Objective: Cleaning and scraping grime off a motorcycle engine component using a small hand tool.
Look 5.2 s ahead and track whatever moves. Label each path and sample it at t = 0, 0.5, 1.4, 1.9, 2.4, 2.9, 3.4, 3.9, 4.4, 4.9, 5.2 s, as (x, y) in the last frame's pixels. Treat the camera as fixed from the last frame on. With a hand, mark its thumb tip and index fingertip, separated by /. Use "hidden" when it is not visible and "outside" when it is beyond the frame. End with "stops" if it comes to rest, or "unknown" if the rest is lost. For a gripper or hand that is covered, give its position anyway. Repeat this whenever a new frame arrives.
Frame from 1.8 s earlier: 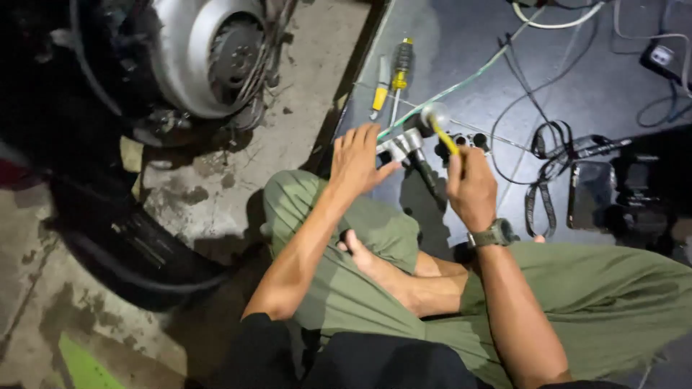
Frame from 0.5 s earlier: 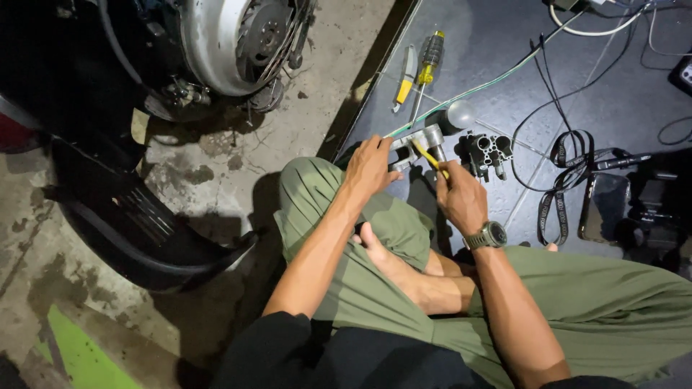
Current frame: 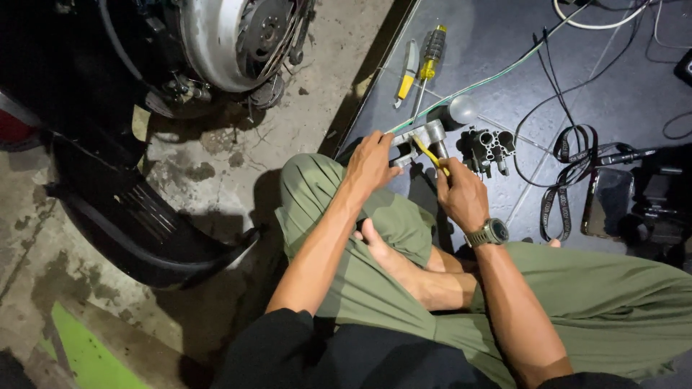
yellow-handled wire brush: (431, 157) (429, 157) (428, 157) (429, 153) (427, 148) (427, 148) (426, 145) (431, 145) stops

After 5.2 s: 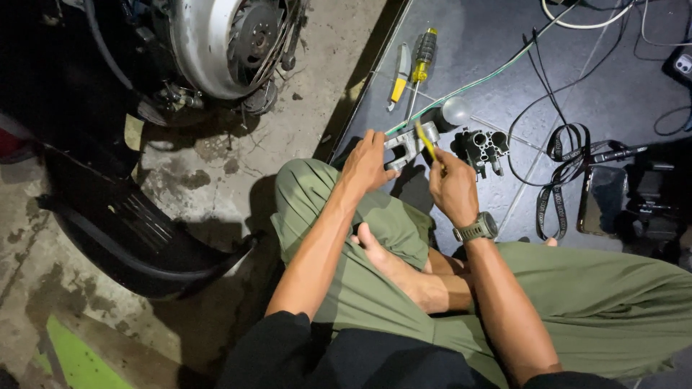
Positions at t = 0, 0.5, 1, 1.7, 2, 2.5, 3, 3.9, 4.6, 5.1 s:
yellow-handled wire brush: (428, 145) (424, 149) (430, 145) (432, 149) (430, 184) (405, 179) (446, 160) (432, 158) (436, 152) (427, 157)
left hand: (393, 175)/(384, 144) (394, 174)/(384, 143) (394, 174)/(384, 143) (394, 172)/(385, 140) (392, 165)/(389, 126) (395, 160)/(394, 119) (392, 170)/(387, 134) stops
right hand: (437, 164)/(434, 152) (435, 167)/(431, 154) (439, 165)/(435, 152) (441, 167)/(437, 154) (445, 198)/(441, 190) (422, 194)/(419, 184) (457, 179)/(454, 166) (443, 177)/(440, 168) (448, 172)/(445, 164) (438, 175)/(437, 167)

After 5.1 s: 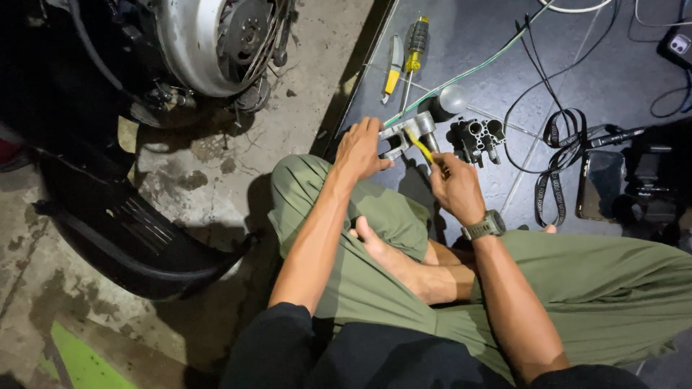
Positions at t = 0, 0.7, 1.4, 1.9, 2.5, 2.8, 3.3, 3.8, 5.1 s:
yellow-handled wire brush: (423, 149) (434, 144) (431, 143) (430, 147) (436, 143) (446, 139) (431, 146) (439, 142) (445, 143)
right hand: (434, 167)/(433, 159) (443, 161)/(440, 152) (442, 163)/(442, 154) (440, 164)/(440, 156) (445, 163)/(446, 154) (455, 159)/(455, 150) (441, 164)/(441, 156) (450, 159)/(448, 152) (456, 161)/(453, 156)

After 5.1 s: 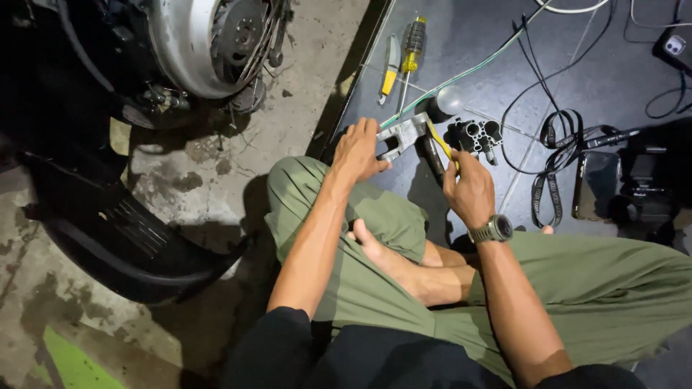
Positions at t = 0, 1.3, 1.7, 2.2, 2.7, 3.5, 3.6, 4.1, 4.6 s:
yellow-handled wire brush: (442, 144) (444, 136) (444, 133) (448, 140) (450, 138) (447, 129) (447, 126) (449, 134) (445, 128)
right hand: (454, 162)/(451, 156) (453, 151)/(450, 144) (453, 149)/(450, 143) (460, 157)/(456, 150) (460, 155)/(457, 147) (459, 146)/(455, 138) (457, 142)/(454, 135) (463, 150)/(458, 144) (459, 144)/(454, 137)

